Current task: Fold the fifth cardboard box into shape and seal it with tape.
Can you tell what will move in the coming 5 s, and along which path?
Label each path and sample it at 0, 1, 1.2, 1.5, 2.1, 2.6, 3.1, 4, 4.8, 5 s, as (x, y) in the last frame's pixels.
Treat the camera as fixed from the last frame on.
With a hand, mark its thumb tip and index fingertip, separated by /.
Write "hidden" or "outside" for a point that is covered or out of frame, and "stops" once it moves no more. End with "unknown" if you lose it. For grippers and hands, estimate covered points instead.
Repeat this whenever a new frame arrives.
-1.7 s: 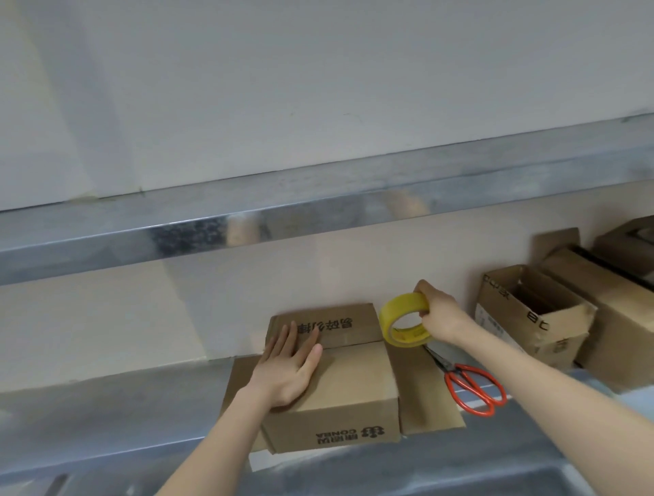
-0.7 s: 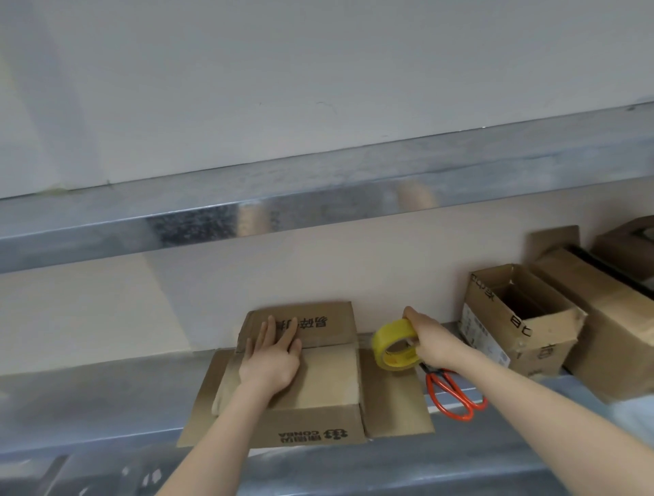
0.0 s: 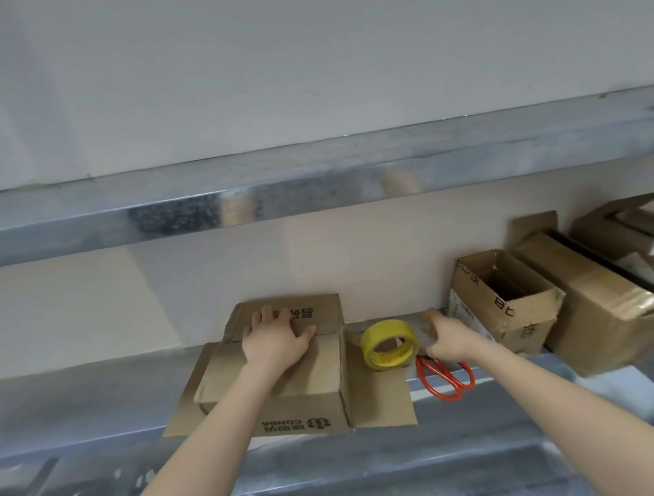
yellow tape roll: (389, 344) (389, 344) (389, 344) (393, 341) (391, 343) (396, 344) (414, 340) (370, 340) (362, 323) (359, 303)
red-handled scissors: (440, 374) (419, 288) (412, 274) (422, 273) (390, 314) (380, 321) (373, 311) (422, 331) stops
left hand: (311, 323)/(288, 312) (344, 327)/(331, 320) (382, 329)/(376, 336) (383, 309)/(363, 354) (382, 329)/(368, 332) (386, 329)/(377, 326) (417, 326)/(404, 322) (388, 307)/(373, 293) (359, 282)/(351, 279) (341, 267)/(337, 262)
right hand: (424, 352)/(421, 321) (425, 299)/(430, 289) (421, 298)/(419, 266) (428, 296)/(419, 260) (408, 334)/(378, 292) (392, 341)/(392, 309) (381, 304)/(374, 289) (354, 288)/(358, 285) (337, 245)/(342, 247) (351, 262)/(364, 277)

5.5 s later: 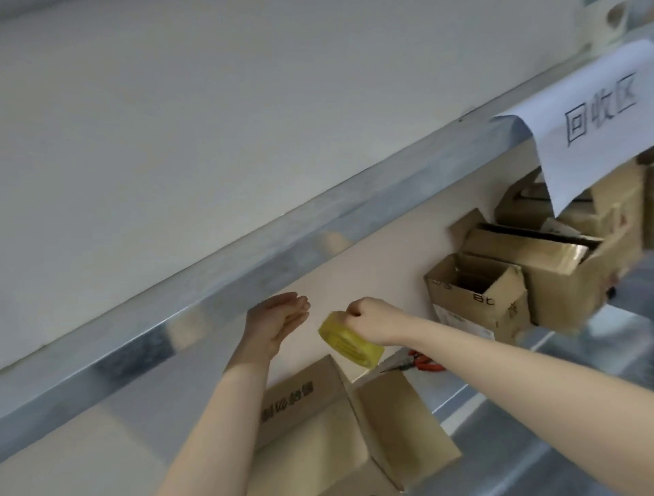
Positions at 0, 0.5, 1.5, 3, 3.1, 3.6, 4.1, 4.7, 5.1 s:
yellow tape roll: (350, 340) (380, 415) outside outside outside outside (403, 446) (432, 386) (512, 329)
left hand: (305, 302)/(300, 298) (321, 312)/(314, 306) (334, 345)/(329, 336) (343, 335)/(336, 345) (348, 344)/(335, 348) (325, 329)/(333, 349) (319, 333)/(330, 346) (320, 329)/(335, 351) (324, 330)/(338, 352)
right hand: (332, 310)/(353, 335) (360, 363)/(379, 397) (381, 437)/(399, 481) (386, 472)/outside (392, 470)/outside (397, 431)/(418, 456) (371, 379)/(396, 401) (390, 336)/(422, 350) (472, 274)/(506, 301)

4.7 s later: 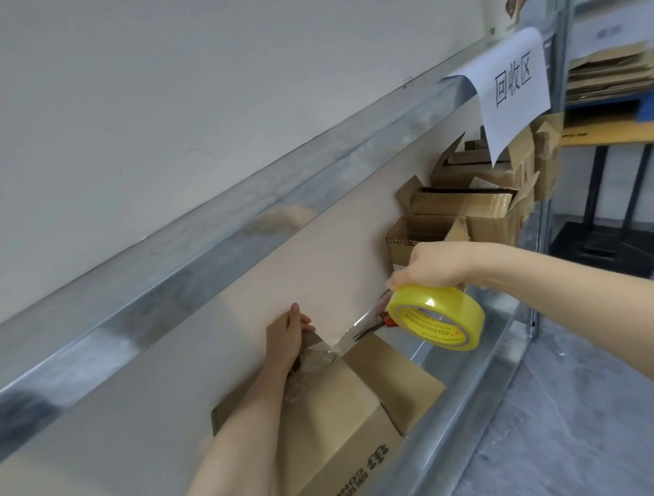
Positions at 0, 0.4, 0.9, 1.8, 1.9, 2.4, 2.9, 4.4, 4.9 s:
yellow tape roll: (435, 317) (488, 256) (420, 256) (349, 291) (342, 296) (332, 302) (317, 315) (356, 296) (338, 268)
brown CONBA cardboard box: (315, 421) (315, 421) (315, 421) (315, 421) (315, 421) (315, 421) (311, 434) (318, 420) (311, 408)
left hand: (292, 304)/(310, 323) (297, 304)/(313, 324) (303, 279)/(317, 297) (285, 316)/(298, 321) (282, 320)/(297, 324) (243, 393)/(246, 381) (270, 439)/(249, 403) (348, 357)/(329, 355) (293, 280)/(327, 297)
right hand: (385, 283)/(422, 287) (445, 216)/(482, 232) (393, 222)/(431, 236) (343, 311)/(340, 282) (329, 326)/(335, 292) (339, 350)/(327, 307) (340, 346)/(331, 313) (353, 315)/(357, 301) (354, 268)/(349, 265)

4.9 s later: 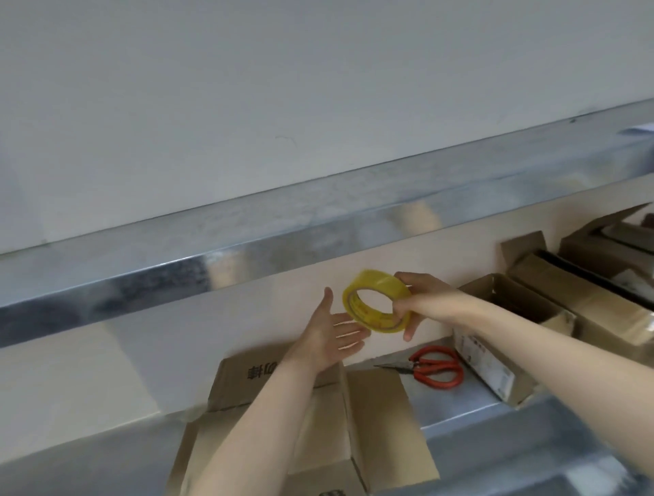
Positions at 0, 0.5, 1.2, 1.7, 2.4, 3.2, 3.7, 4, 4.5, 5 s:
yellow tape roll: (377, 301) (385, 274) (399, 405) outside outside outside outside outside outside outside
left hand: (333, 288)/(361, 319) (361, 297)/(368, 300) (333, 275)/(330, 279) (326, 316)/(323, 306) (331, 327)/(324, 324) (328, 331)/(331, 323) (322, 336)/(333, 325) (336, 318)/(335, 334) (357, 339)/(328, 349) (350, 340)/(324, 344)
right hand: (393, 309)/(390, 304) (396, 293)/(396, 280) (366, 368)/(406, 413) (353, 455)/outside (343, 472)/outside (352, 465)/outside (346, 488)/outside (350, 482)/outside (350, 467)/outside (351, 462)/outside

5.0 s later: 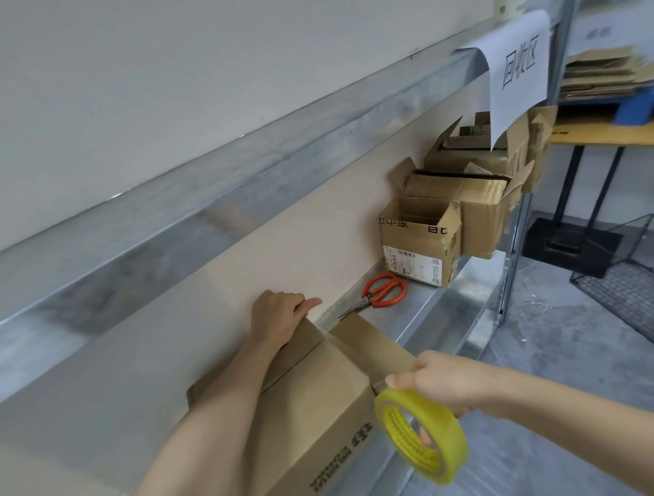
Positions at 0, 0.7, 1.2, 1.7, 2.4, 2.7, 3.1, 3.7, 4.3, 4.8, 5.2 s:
yellow tape roll: (421, 435) (422, 457) (423, 452) (404, 443) (401, 435) (394, 418) (404, 403) (404, 419) (415, 429) (408, 431) (389, 430)
left hand: (318, 296)/(290, 317) (311, 290)/(297, 312) (334, 313)/(335, 312) (333, 340)/(330, 344) (351, 361)/(350, 362) (350, 345)/(349, 336) (322, 394)/(319, 412) (440, 413)/(361, 388) (428, 401)/(360, 391) (415, 404)/(367, 408) (402, 406)/(354, 404)
right hand: (383, 377)/(416, 395) (380, 401)/(421, 415) (382, 398)/(422, 413) (359, 391)/(391, 410) (353, 393)/(376, 396) (359, 382)/(387, 406) (378, 380)/(386, 387) (369, 390)/(387, 410) (375, 312)/(380, 319) (367, 293)/(368, 282) (369, 295)/(381, 283)

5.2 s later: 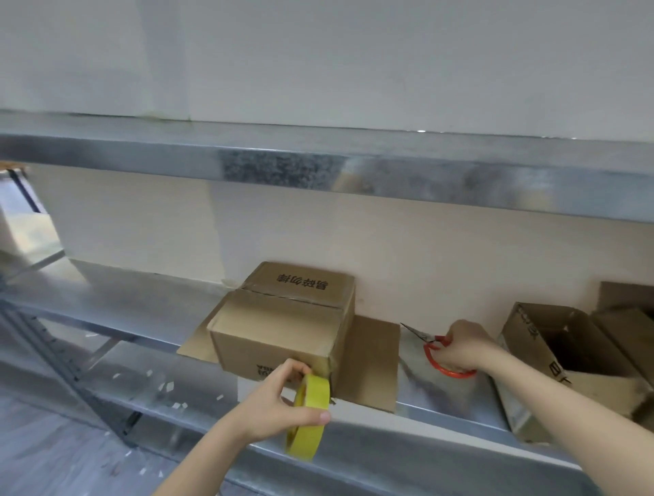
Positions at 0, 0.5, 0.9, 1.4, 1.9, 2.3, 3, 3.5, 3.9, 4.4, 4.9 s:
yellow tape roll: (308, 416) (304, 424) (299, 428) (290, 442) (252, 390) (229, 371) (231, 333) (147, 276) (170, 237) (225, 250) (260, 232)
red-handled scissors: (441, 351) (402, 418) (394, 418) (384, 418) (431, 381) (432, 374) (435, 361) stops
brown CONBA cardboard box: (286, 324) (286, 324) (286, 324) (286, 324) (286, 324) (286, 324) (290, 330) (276, 328) (276, 322) (301, 325) (262, 304)
left hand: (328, 417)/(314, 378) (323, 421)/(318, 384) (317, 425)/(312, 386) (310, 447)/(306, 398) (254, 377)/(261, 351) (217, 358)/(229, 332) (224, 315)/(222, 302) (142, 255)/(139, 250) (166, 221)/(163, 216) (221, 237)/(224, 233) (261, 218)/(267, 220)
right hand: (428, 348)/(449, 353) (360, 411)/(404, 427) unknown

